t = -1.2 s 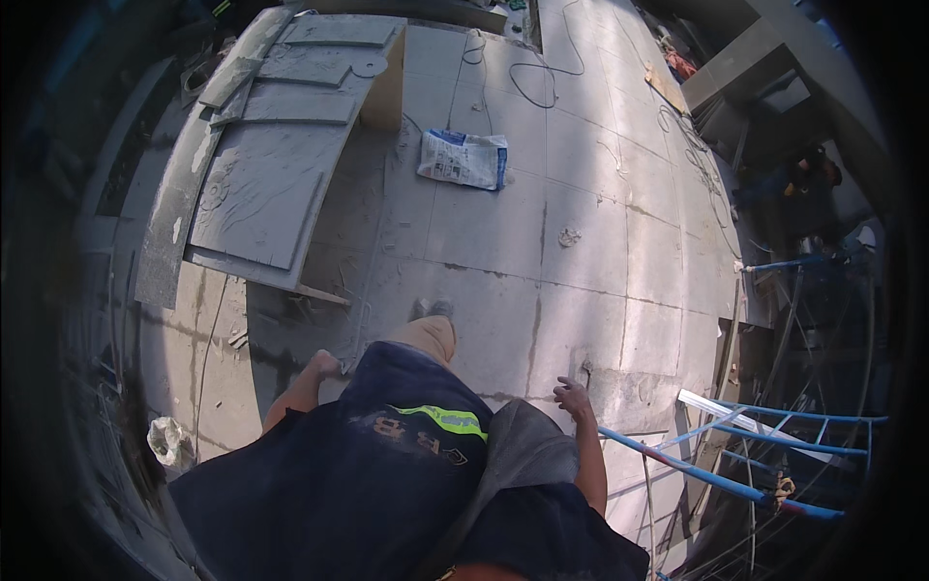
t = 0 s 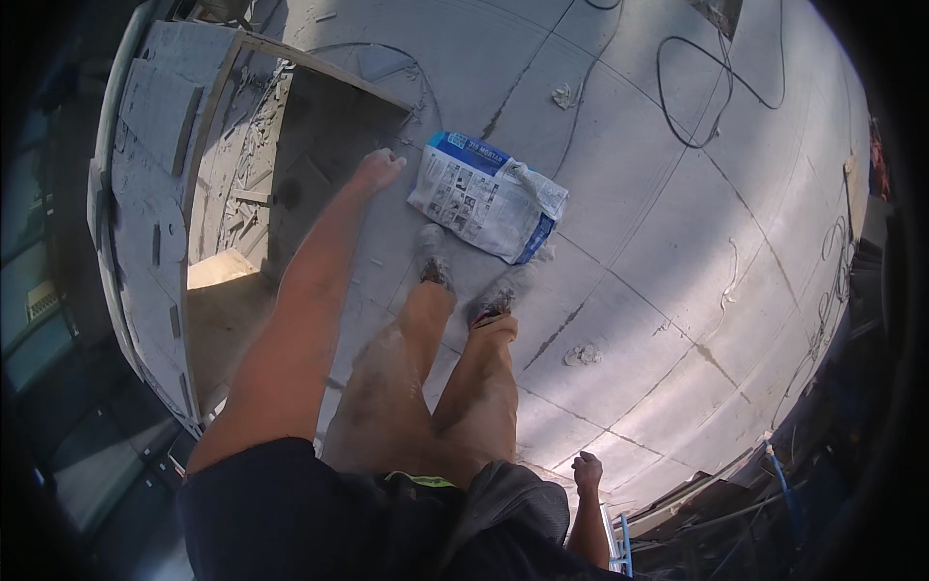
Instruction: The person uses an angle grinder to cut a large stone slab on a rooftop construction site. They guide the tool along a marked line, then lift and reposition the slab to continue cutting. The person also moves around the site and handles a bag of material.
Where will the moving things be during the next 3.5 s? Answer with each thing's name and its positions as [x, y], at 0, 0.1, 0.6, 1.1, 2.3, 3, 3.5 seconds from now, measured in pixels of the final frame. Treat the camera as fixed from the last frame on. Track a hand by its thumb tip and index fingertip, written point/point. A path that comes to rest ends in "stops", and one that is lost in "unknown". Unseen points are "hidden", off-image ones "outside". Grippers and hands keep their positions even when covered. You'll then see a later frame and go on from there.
white and blue mortar bag: [486, 196] [486, 196] [490, 198] [291, 217] [278, 244] stops
dark power cord: [568, 142] [568, 142] [568, 142] [568, 142] [495, 192] outside hidden
left hand: [403, 161]/[391, 160] [420, 156]/[405, 150] [427, 171]/[422, 152] [269, 278]/[257, 282] [466, 153]/[470, 159] outside unknown
right hand: [576, 459]/[578, 453] [574, 464]/[576, 460] [577, 478]/[578, 476] [573, 463]/[575, 460] [557, 486]/[558, 483] [565, 442]/[569, 435] [645, 326]/[645, 320]

